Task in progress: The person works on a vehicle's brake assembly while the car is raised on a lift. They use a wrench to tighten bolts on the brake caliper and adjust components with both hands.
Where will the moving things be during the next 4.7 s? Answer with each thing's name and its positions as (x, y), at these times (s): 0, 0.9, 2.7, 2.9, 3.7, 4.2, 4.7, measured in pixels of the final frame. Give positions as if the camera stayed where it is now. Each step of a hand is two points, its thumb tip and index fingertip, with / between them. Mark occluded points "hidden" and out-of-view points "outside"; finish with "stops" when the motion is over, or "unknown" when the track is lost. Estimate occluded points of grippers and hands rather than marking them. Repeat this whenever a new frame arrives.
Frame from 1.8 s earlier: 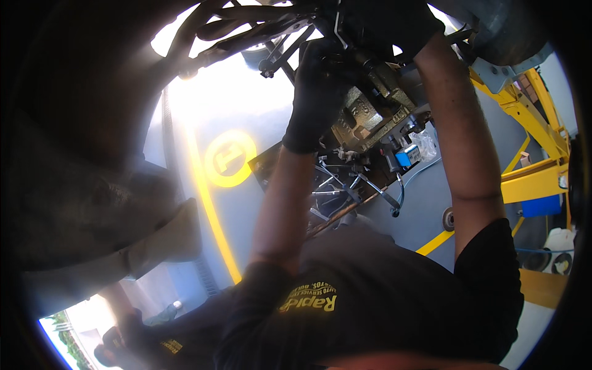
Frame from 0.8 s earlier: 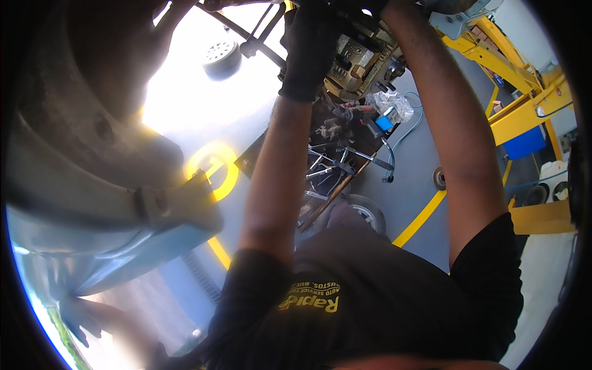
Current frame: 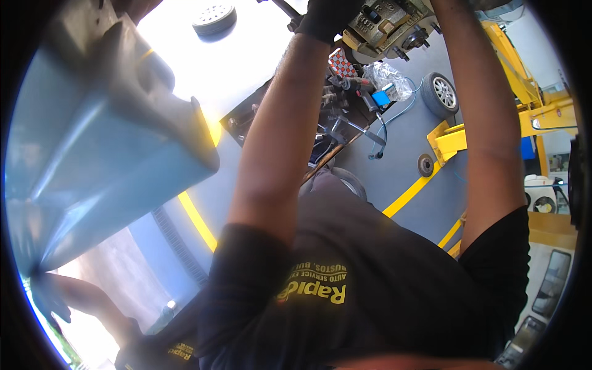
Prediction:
silver offset box wrench: hidden outside hidden hidden hidden hidden (301, 38)
brake caliper and disc assembly: (387, 28) (387, 28) (387, 29) (383, 30) (388, 27) (391, 27) (389, 15)
left hand: outside outside outside outside outside outside (308, 87)/(308, 87)
right hand: outside (425, 40)/(451, 19) (388, 53)/(419, 14) (386, 45)/(421, 12) (406, 36)/(424, 8) (417, 28)/(418, 24) (411, 43)/(433, 12)

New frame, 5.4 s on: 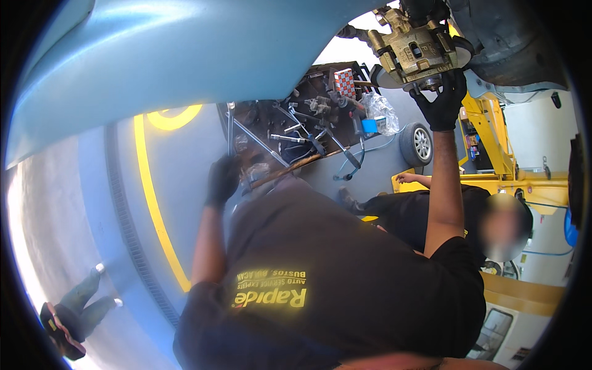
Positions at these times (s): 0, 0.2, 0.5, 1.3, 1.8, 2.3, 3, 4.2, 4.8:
silver offset box wrench: (230, 131) (241, 122) (258, 123) (251, 126) (268, 112) (389, 33) (404, 48) (449, 71) (435, 86)
left hand: (239, 160)/(239, 160) (244, 151)/(245, 153) (261, 155)/(259, 158) (256, 155)/(255, 156) (274, 140)/(277, 142) (386, 59)/(391, 51) (384, 62)/(391, 49) (412, 83)/(416, 67) (367, 38)/(369, 18)
right hand: (412, 87)/(442, 66) (414, 86)/(446, 67) (432, 77)/(453, 74) (417, 87)/(444, 70) (422, 78)/(450, 69) (444, 77)/(455, 79) (442, 82)/(450, 79) (461, 71)/(452, 56) (448, 85)/(439, 74)

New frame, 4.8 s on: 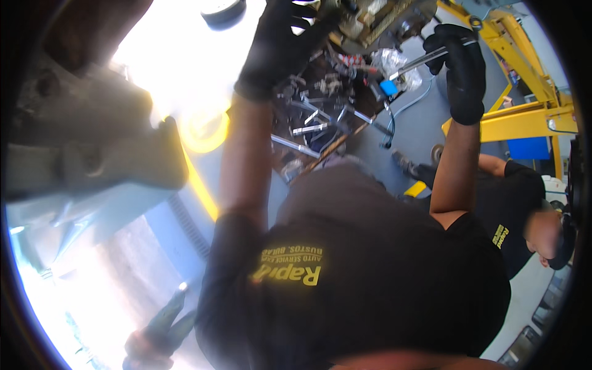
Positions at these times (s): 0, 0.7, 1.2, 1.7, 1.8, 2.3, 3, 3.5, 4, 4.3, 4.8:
silver offset box wrench: (433, 55) (343, 116) (320, 144) (327, 74) (329, 90) (316, 100) (362, 120) (368, 133) (361, 125) (361, 127) (386, 120)
long blue-handled screwdriver: hidden hidden (283, 102) (300, 70) (295, 70) hidden hidden hidden hidden (316, 119) (328, 41)
left hand: (320, 26)/outside (276, 200)/(270, 200) (310, 122)/(312, 114) (297, 110)/(288, 96) (297, 99)/(285, 84) (254, 109)/(256, 90) (241, 79)/(241, 66) (247, 75)/(245, 68) (248, 86)/(245, 85) (298, 163)/(273, 166) (299, 142)/(284, 165)
right hand: (451, 48)/(434, 36) (340, 129)/(343, 121) (322, 156)/(317, 150) (312, 87)/(304, 77) (307, 61)/(298, 56) (315, 27)/(308, 29) (348, 103)/(342, 104) (354, 116)/(350, 120) (353, 126)/(349, 128) (354, 128)/(351, 131) (377, 125)/(373, 122)

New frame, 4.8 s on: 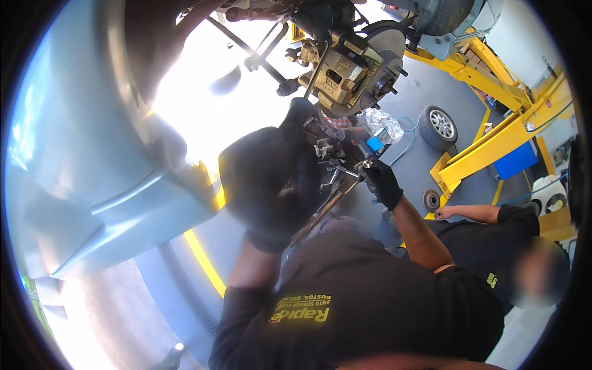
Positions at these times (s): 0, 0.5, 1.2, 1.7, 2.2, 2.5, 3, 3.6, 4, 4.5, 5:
silver offset box wrench: (367, 166) (368, 165) (362, 163) (359, 167) (366, 162) (369, 166) (391, 155) (352, 11) (336, 5) (339, 10) (320, 11)
long blue-handled screwdriver: (308, 91) (324, 38) (272, 34) (270, 33) (262, 117) (271, 174) hidden hidden hidden hidden hidden
left hand: (297, 149)/(290, 147) (275, 36)/(256, 20) (241, 28)/(226, 26) (228, 10)/(207, 4) (224, 84)/(228, 91) (280, 176)/(278, 168) (306, 188)/(296, 178) (343, 44)/(332, 23) (348, 39)/(338, 21) (342, 40)/(340, 27) (338, 44)/(340, 33)
right hand: (360, 170)/(357, 169) (363, 166)/(360, 166) (359, 165)/(357, 167) (355, 171)/(353, 173) (363, 164)/(361, 163) (368, 172)/(363, 172) (394, 152)/(386, 152) outside outside outside outside

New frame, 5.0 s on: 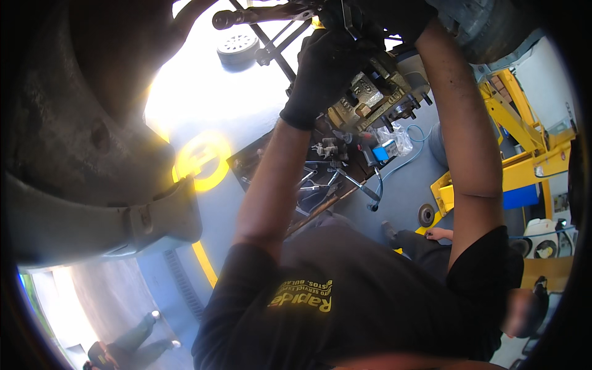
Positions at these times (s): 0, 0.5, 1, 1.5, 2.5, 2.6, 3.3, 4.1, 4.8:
silver offset box wrench: (347, 16) (362, 20) (358, 14) (356, 13) (361, 6) (361, 5) hidden hidden hidden
brake caliper and disc assembly: (377, 92) (382, 91) (380, 93) (378, 96) (363, 63) stops
left hand: (360, 56)/(364, 43) (362, 55)/(362, 42) (361, 54)/(360, 43) (349, 55)/(353, 48) (363, 39)/(356, 24) (365, 43)/(362, 30) (373, 27)/(372, 6) (383, 1)/outside (393, 8)/outside
right hand: outside outside/(385, 0) outside outside outside outside outside outside outside

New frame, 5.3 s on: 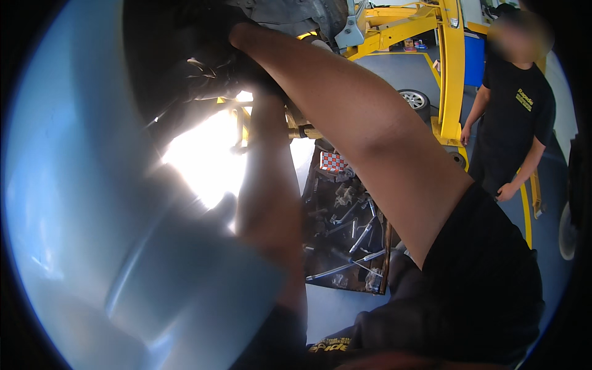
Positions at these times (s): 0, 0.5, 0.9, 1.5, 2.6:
left hand: (269, 56)/(255, 50) (254, 98)/(241, 88) (259, 88)/(256, 82) (261, 100)/(257, 86) (314, 189)/(313, 177)
right hand: (197, 27)/(201, 20) (221, 60)/(231, 56) (219, 46)/(228, 52) outside (316, 256)/(319, 229)

